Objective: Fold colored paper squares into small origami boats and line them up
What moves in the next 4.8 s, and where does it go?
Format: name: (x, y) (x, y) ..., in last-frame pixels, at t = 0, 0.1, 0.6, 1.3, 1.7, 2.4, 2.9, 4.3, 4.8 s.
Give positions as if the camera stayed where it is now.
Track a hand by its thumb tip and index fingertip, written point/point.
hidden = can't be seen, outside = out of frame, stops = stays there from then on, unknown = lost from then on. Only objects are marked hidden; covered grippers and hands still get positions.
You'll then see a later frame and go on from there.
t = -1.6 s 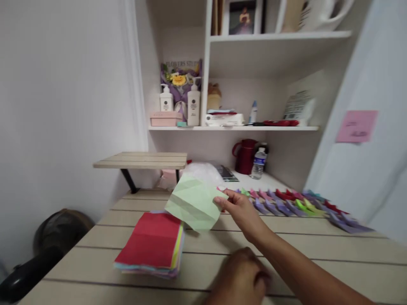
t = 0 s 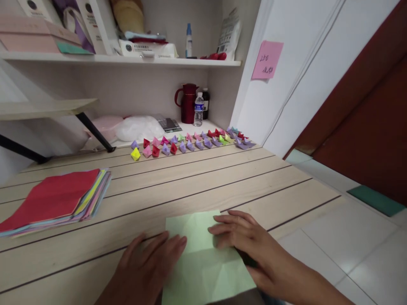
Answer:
light green paper square: (202, 258) (203, 259) (199, 228) (194, 243) (197, 249) (199, 254) (192, 253) stops
left hand: (169, 282)/(184, 248) (169, 288)/(182, 251) (179, 232)/(170, 204) (203, 288)/(198, 250) (194, 287)/(195, 263) (202, 291)/(202, 265) (197, 286)/(200, 271) unknown
right hand: (236, 268)/(214, 252) (234, 266)/(215, 241) (224, 238)/(224, 199) (223, 279)/(207, 249) (229, 273)/(213, 239) (214, 244)/(198, 234) (203, 238)/(212, 235) outside/(203, 238) (221, 300)/(211, 231)

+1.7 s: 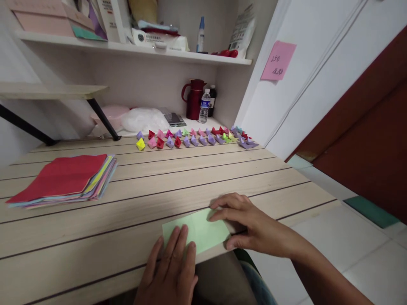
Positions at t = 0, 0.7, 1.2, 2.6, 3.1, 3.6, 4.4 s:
right hand: (226, 255)/(212, 225) (213, 230)/(199, 219) (203, 224)/(211, 222) (216, 282)/(204, 222) (216, 277)/(212, 218) (217, 268)/(198, 249) (213, 262)/(197, 246)

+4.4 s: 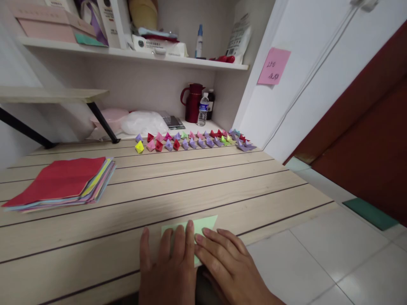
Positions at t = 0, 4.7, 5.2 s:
right hand: (210, 266)/(195, 249) (218, 257)/(213, 215) (207, 266)/(198, 241)

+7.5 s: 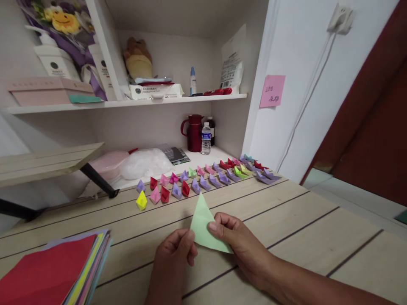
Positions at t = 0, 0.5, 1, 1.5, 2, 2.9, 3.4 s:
light green paper square: (205, 227) (208, 237) (210, 239) (214, 234) (220, 237) (225, 260) (226, 303)
left hand: (196, 230)/(195, 246) (201, 234)/(196, 255) (199, 233)/(194, 254) (202, 233)/(195, 252) (210, 236)/(201, 257) (215, 256)/(209, 271) (192, 301)/(185, 264)
right hand: (211, 222)/(216, 233) (230, 216)/(209, 202) (224, 241)/(207, 203) (226, 248)/(207, 205) (215, 244)/(207, 219) (221, 261)/(223, 255) (224, 289)/(223, 282)

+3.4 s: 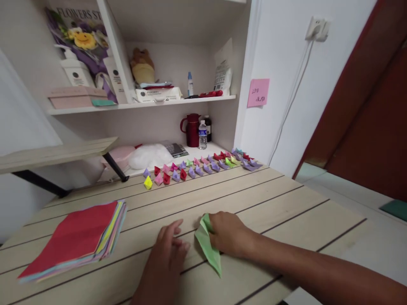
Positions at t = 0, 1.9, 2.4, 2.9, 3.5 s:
light green paper square: (208, 242) (208, 269) (222, 295) outside outside
right hand: (207, 234)/(207, 232) (222, 264)/(204, 255) (237, 287)/(214, 272) outside outside

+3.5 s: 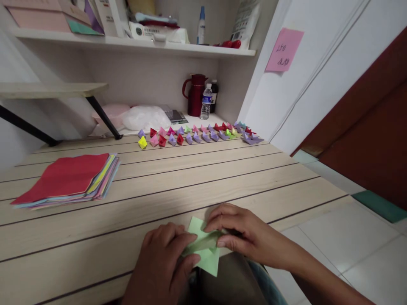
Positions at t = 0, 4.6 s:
light green paper square: (203, 246) (209, 251)
right hand: (216, 243)/(207, 238) (193, 237)/(191, 234)

